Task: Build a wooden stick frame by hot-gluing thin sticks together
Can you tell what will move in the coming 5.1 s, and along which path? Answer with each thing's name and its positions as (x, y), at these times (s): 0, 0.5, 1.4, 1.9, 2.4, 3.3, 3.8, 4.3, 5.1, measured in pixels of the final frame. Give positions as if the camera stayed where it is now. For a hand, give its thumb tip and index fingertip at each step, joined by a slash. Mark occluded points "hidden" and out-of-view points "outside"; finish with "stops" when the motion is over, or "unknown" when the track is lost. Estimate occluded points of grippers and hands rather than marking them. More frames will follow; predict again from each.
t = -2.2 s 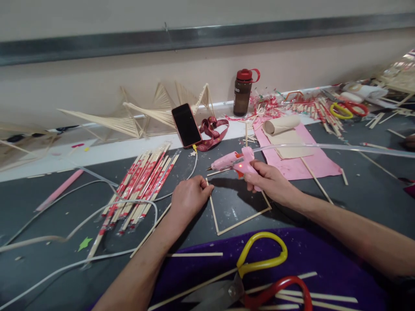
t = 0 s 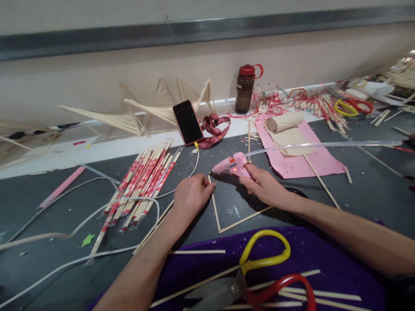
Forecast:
pink hot glue gun: (235, 164) (236, 164) (243, 160) (251, 159) (257, 166) (294, 143) stops
right hand: (242, 179)/(244, 179) (242, 179)/(244, 179) (260, 166)/(254, 175) (281, 183)/(261, 174) (297, 204)/(270, 183) (285, 149)/(283, 145) (221, 171)/(219, 171) (219, 171)/(220, 173) (220, 174)/(219, 176)

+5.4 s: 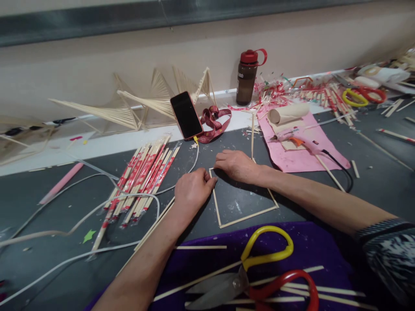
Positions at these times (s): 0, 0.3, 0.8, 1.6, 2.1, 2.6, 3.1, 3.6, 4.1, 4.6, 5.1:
left hand: (214, 178)/(207, 183) (214, 179)/(207, 183) (209, 172)/(205, 181) (207, 169)/(210, 168) (208, 169)/(210, 169) (210, 169)/(210, 170) (210, 171)/(210, 173) (210, 175)/(211, 176) (201, 170)/(203, 168) (208, 175)/(210, 172) (209, 174)/(209, 175)

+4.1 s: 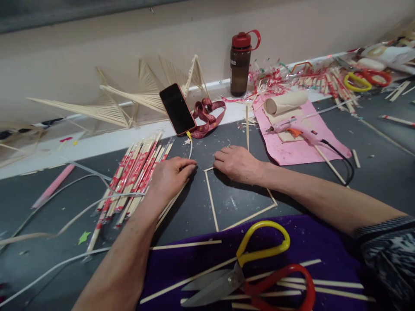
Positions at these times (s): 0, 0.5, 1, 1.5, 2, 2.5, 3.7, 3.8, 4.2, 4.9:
left hand: (194, 167)/(197, 165) (202, 172)/(204, 169) (203, 170)/(203, 172) (208, 169)/(205, 171) (207, 168)/(205, 171) (205, 165)/(204, 170) (181, 156)/(181, 149) (184, 158)/(184, 149) (193, 163)/(195, 159) (200, 169)/(202, 169)

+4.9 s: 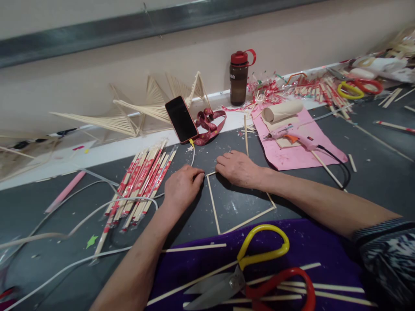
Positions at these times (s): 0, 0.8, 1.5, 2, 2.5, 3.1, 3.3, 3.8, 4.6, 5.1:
square wooden stick frame: (239, 194) (237, 197) (236, 197) (237, 195) (236, 195) (234, 187) (235, 187) (233, 187) (233, 186) (238, 186)
left hand: (202, 174)/(204, 175) (199, 169)/(202, 163) (211, 214)/(215, 212) (211, 261)/(215, 258) (220, 240)/(223, 235) (217, 228)/(221, 224) (216, 227)/(219, 222) (217, 228)/(221, 223) (219, 228)/(220, 224) (177, 226)/(176, 227)
right hand: (221, 170)/(222, 172) (223, 153)/(219, 158) (273, 215)/(267, 217) (267, 238)/(266, 233) (268, 218)/(263, 215) (263, 208)/(261, 207) (265, 207)/(261, 205) (267, 206)/(264, 206) (267, 205)/(263, 203) (280, 199)/(275, 198)

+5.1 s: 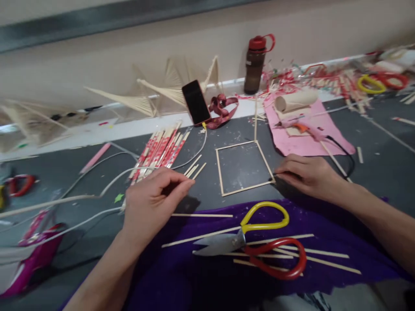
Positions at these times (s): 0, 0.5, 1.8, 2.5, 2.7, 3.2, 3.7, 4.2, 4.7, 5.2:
short wooden stick: (201, 215) (202, 217) (217, 204) (224, 190) (230, 170) (221, 187) (245, 143) (243, 144) (242, 144) (233, 164)
long wooden stick: (195, 176) (195, 176) (195, 176) (185, 193) (188, 201) (186, 209) (254, 111) (248, 122) (242, 131) (230, 146)
left hand: (190, 184)/(188, 187) (186, 224)/(194, 217) (224, 228)/(225, 230) (180, 202)/(177, 207) (194, 201)/(193, 198) (214, 191)/(207, 187) (228, 167)/(233, 169) (235, 180)/(234, 178) (235, 183)/(236, 185) (235, 181)/(233, 183)
right hand: (280, 176)/(276, 177) (275, 180)/(271, 179) (218, 217)/(214, 209) (219, 188)/(224, 191) (227, 171)/(229, 176) (231, 184)/(224, 186) (245, 134)/(241, 138) (242, 134)/(240, 139) (238, 140)/(237, 147) (229, 167)/(231, 173)

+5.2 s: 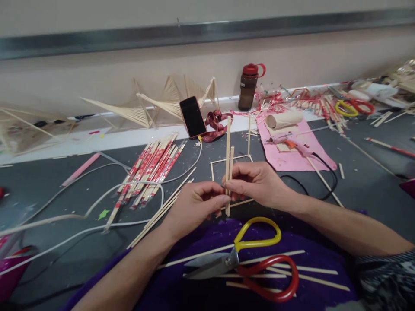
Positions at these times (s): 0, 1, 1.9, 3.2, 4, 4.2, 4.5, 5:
short wooden stick: (230, 181) (229, 179) (231, 176) (233, 173) (230, 177) (228, 182) (240, 160) (225, 165)
long wooden stick: (228, 164) (174, 204) (186, 189) (179, 201) stops
left hand: (231, 198)/(229, 199) (212, 206)/(216, 206) (196, 197)/(193, 198) (206, 158)/(210, 157) (208, 130)/(209, 131) (226, 125)/(229, 128) (219, 134)/(219, 135) (203, 150)/(203, 149)
right hand: (226, 185)/(227, 190) (226, 181)/(227, 184) (229, 179)/(231, 183) (230, 176)/(232, 179) (226, 184)/(229, 186) (226, 187)/(229, 190) (237, 161)/(238, 167) (220, 166)/(216, 166)

